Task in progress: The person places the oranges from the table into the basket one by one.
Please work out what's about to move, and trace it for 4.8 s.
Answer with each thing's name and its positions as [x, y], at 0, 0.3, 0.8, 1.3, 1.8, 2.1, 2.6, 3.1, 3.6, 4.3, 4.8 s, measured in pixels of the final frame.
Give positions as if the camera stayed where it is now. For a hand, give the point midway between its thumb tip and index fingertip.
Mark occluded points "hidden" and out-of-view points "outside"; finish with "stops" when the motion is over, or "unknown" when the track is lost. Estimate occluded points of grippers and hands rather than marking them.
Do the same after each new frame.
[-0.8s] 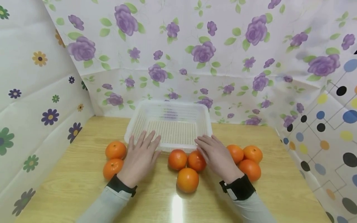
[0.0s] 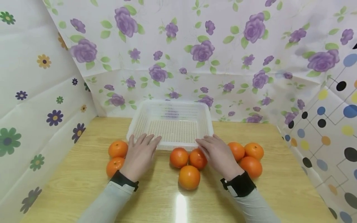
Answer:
white plastic basket: [171, 125] [173, 125] [178, 125] [182, 126] stops
left hand: [157, 141] [159, 141] [165, 142] [168, 142] [167, 143] [167, 141] [150, 146] [133, 157] [127, 162] [126, 166] [126, 166]
right hand: [195, 143] [197, 143] [202, 144] [205, 144] stops

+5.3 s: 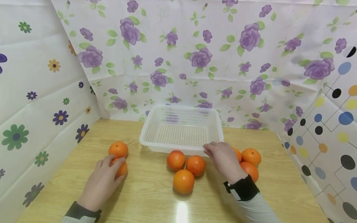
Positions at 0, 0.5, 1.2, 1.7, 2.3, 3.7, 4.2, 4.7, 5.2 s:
orange: [117, 168] [124, 160] [140, 141] [146, 132] [155, 129] [162, 132] [161, 135] [160, 137] [160, 139]
left hand: [124, 167] [130, 160] [145, 143] [151, 135] [159, 129] [165, 132] [164, 135] [164, 137] [165, 137]

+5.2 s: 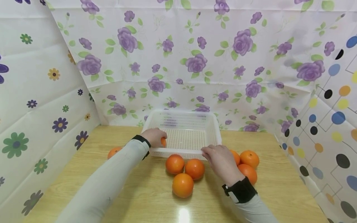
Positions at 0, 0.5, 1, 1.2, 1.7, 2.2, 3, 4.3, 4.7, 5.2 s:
left hand: [163, 141] [163, 142] [163, 142] [163, 142] [164, 141] [166, 134] [165, 135] [150, 146] [139, 149] [130, 150]

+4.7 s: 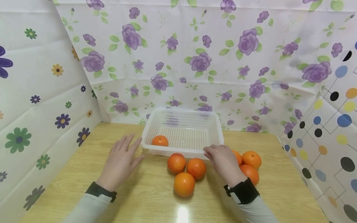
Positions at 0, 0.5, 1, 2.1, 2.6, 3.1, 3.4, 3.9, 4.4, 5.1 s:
orange: [119, 154] [119, 154] [119, 154] [119, 153] [119, 153] [119, 153] [119, 153] [119, 152] [120, 152] [124, 146]
left hand: [141, 147] [132, 148] [131, 148] [129, 151] [127, 152] [125, 151] [126, 151] [126, 151] [126, 150] [128, 144]

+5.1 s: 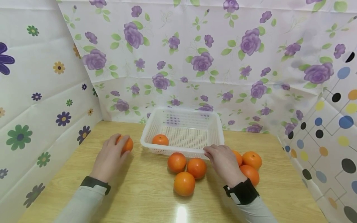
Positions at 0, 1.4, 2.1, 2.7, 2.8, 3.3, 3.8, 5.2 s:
orange: [124, 144] [139, 130] [146, 125] [149, 122] [150, 122] [153, 122] [156, 121] [163, 122]
left hand: [129, 143] [143, 131] [150, 126] [153, 123] [154, 123] [156, 122] [159, 121] [166, 121]

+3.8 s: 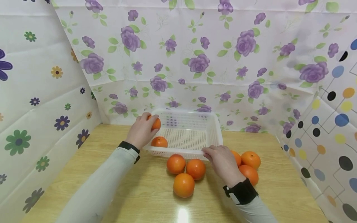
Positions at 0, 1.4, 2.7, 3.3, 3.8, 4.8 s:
orange: [154, 123] [161, 124] [162, 126] [162, 128] stops
left hand: [157, 123] [164, 123] [165, 125] [165, 126] stops

